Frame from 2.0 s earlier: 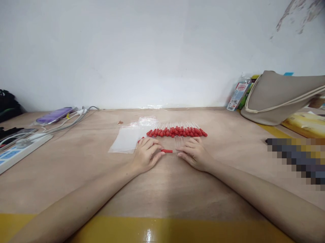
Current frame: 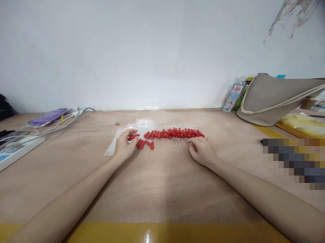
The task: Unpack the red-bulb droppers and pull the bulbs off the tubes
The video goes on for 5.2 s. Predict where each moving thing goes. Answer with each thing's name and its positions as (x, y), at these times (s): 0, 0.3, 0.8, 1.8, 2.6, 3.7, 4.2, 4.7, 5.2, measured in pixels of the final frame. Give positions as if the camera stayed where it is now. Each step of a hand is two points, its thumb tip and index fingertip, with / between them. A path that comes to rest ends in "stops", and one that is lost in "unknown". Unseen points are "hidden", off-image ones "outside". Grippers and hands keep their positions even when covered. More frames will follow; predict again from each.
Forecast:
red rubber bulb: (134, 136) (141, 139) hidden hidden hidden hidden hidden hidden hidden
clear glass dropper tube: (185, 142) (183, 147) (181, 147) hidden hidden hidden hidden hidden hidden
red rubber bulb: hidden hidden hidden (172, 129) (161, 154) (166, 163) (149, 148) (137, 136) (137, 140)
clear glass dropper tube: hidden hidden hidden hidden (175, 152) (173, 163) (180, 154) (187, 142) (184, 148)
left hand: (137, 137)/(137, 131) (145, 139)/(146, 138) (146, 139)/(145, 139) (175, 127)/(171, 128) (158, 155)/(157, 155) (168, 163)/(164, 167) (156, 156)/(154, 163) (139, 135)/(139, 132) (139, 135)/(140, 135)
right hand: (191, 145)/(188, 144) (185, 147)/(183, 145) (180, 152)/(181, 146) (181, 151)/(180, 141) (180, 155)/(179, 143) (177, 164)/(175, 163) (186, 155)/(181, 153) (193, 145)/(190, 144) (184, 149)/(185, 146)

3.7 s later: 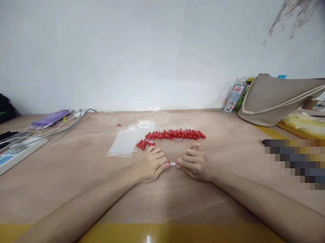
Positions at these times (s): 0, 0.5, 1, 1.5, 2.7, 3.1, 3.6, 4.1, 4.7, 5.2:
red rubber bulb: (167, 164) (150, 148) (138, 137) (138, 141) hidden hidden hidden hidden hidden hidden
clear glass dropper tube: (175, 164) (181, 155) (189, 142) (186, 149) (187, 149) hidden hidden hidden hidden hidden
red rubber bulb: hidden hidden hidden hidden (146, 128) (168, 155) (168, 161) (167, 163) (138, 133) (137, 137)
clear glass dropper tube: hidden hidden hidden hidden (157, 116) (178, 156) (175, 161) (174, 164) (179, 140) (173, 144)
left hand: (169, 164)/(165, 168) (157, 157)/(155, 164) (141, 136)/(140, 133) (141, 135)/(141, 136) (144, 130)/(144, 131) (164, 157)/(164, 158) (170, 164)/(170, 161) (168, 166)/(162, 169) (137, 135)/(140, 135) (138, 136)/(136, 137)
right hand: (178, 164)/(176, 164) (187, 155)/(182, 153) (194, 146)/(191, 145) (185, 150)/(186, 147) (192, 141)/(190, 136) (182, 156)/(179, 150) (177, 160)/(178, 162) (180, 165)/(178, 163) (185, 143)/(181, 140) (171, 151)/(171, 149)

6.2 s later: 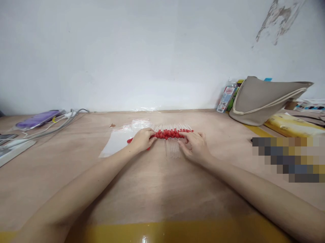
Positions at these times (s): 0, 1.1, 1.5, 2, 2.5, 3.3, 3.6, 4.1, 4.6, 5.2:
red rubber bulb: (153, 136) (160, 158) (161, 164) (160, 166) (126, 136) hidden hidden hidden hidden hidden
clear glass dropper tube: (162, 130) (168, 158) (166, 164) (168, 166) (173, 143) (165, 146) hidden hidden hidden hidden
red rubber bulb: hidden hidden hidden hidden hidden hidden (146, 136) (150, 137) (160, 157) (161, 163)
clear glass dropper tube: hidden hidden hidden hidden hidden hidden hidden (160, 129) (170, 158) (167, 163)
left hand: (157, 137)/(157, 137) (161, 166)/(166, 155) (163, 165)/(161, 168) (159, 165)/(157, 169) (131, 134)/(132, 129) (142, 133)/(140, 133) (149, 134)/(145, 135) (147, 138)/(147, 141) (156, 159)/(158, 158) (162, 164)/(161, 165)
right hand: (180, 141)/(179, 135) (170, 159)/(170, 160) (169, 164)/(168, 165) (176, 165)/(171, 164) (180, 148)/(174, 145) (158, 158)/(164, 151) (163, 152)/(167, 145) (179, 148)/(179, 138) (173, 160)/(171, 157) (170, 164)/(170, 165)

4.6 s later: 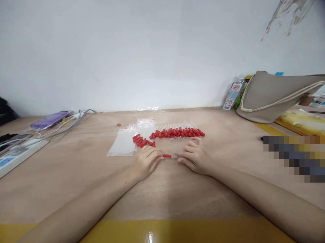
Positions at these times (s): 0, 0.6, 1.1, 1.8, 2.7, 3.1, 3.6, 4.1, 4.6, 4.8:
red rubber bulb: (166, 156) (167, 162) (141, 137) (138, 135) hidden hidden hidden hidden hidden hidden
clear glass dropper tube: (176, 157) (173, 162) (177, 148) (168, 144) hidden hidden hidden hidden hidden hidden
red rubber bulb: hidden hidden hidden hidden (153, 127) (162, 153) (164, 156) (166, 159) (166, 163) (165, 162)
clear glass dropper tube: hidden hidden hidden hidden (160, 117) (176, 154) (174, 156) (172, 160) (174, 163) (173, 162)
left hand: (162, 158)/(164, 156) (169, 163)/(167, 163) (143, 138)/(146, 137) (141, 132)/(140, 132) (153, 129)/(151, 132) (159, 155)/(159, 153) (165, 161)/(165, 150) (168, 160)/(169, 160) (168, 163)/(168, 165) (164, 161)/(165, 166)
right hand: (179, 159)/(177, 155) (176, 163)/(177, 163) (186, 151)/(181, 149) (165, 152)/(170, 150) (185, 145)/(186, 137) (179, 158)/(174, 146) (175, 157)/(173, 155) (175, 160)/(174, 160) (178, 163)/(175, 161) (181, 160)/(177, 158)

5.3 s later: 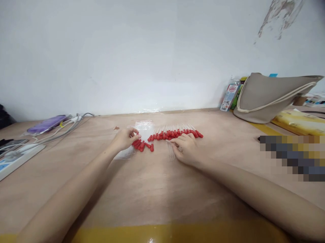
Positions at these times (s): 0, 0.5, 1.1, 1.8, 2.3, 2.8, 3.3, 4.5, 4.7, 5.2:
red rubber bulb: hidden hidden (151, 138) (163, 158) (168, 160) (168, 162) (167, 165) (138, 136) (137, 139) hidden
clear glass dropper tube: hidden hidden hidden (175, 157) (173, 160) (174, 163) (175, 165) (165, 144) (166, 150) (166, 150)
left hand: (141, 136)/(138, 136) (142, 134)/(139, 135) (152, 135)/(147, 137) (163, 160)/(161, 159) (170, 162)/(170, 157) (170, 163)/(167, 162) (168, 165)/(165, 165) (138, 138)/(135, 138) (141, 142)/(138, 143) (150, 140)/(147, 140)
right hand: (174, 144)/(170, 144) (163, 152)/(167, 150) (182, 149)/(181, 149) (179, 161)/(177, 149) (175, 161)/(174, 160) (175, 163)/(177, 164) (180, 166)/(178, 164) (162, 152)/(165, 150) (157, 159)/(163, 150) (183, 151)/(186, 152)

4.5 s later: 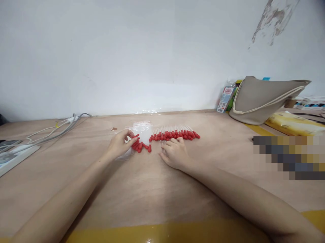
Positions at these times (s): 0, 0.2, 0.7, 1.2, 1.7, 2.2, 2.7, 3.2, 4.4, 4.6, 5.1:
red rubber bulb: hidden hidden hidden (146, 132) (162, 159) (165, 161) (165, 163) (139, 138) hidden hidden hidden
clear glass dropper tube: hidden hidden hidden (152, 121) (174, 156) (171, 161) (171, 163) (179, 147) (160, 148) (162, 151) (162, 151)
glass dropper with red bulb: hidden hidden hidden hidden hidden hidden hidden hidden hidden (154, 135) (159, 140)
left hand: (136, 139)/(133, 138) (139, 143)/(136, 144) (148, 141)/(145, 141) (145, 135)/(144, 136) (156, 161)/(158, 160) (167, 163)/(169, 158) (167, 163)/(166, 163) (141, 141)/(144, 138) (155, 141)/(152, 138) (158, 139)/(155, 139) (149, 147)/(151, 144)
right hand: (160, 152)/(163, 150) (155, 159)/(161, 150) (181, 152)/(183, 152) (185, 150)/(185, 150) (178, 164)/(175, 151) (175, 162)/(173, 160) (174, 165)/(174, 165) (185, 149)/(181, 148) (152, 158)/(161, 152) (166, 157)/(171, 154) (182, 152)/(180, 141)

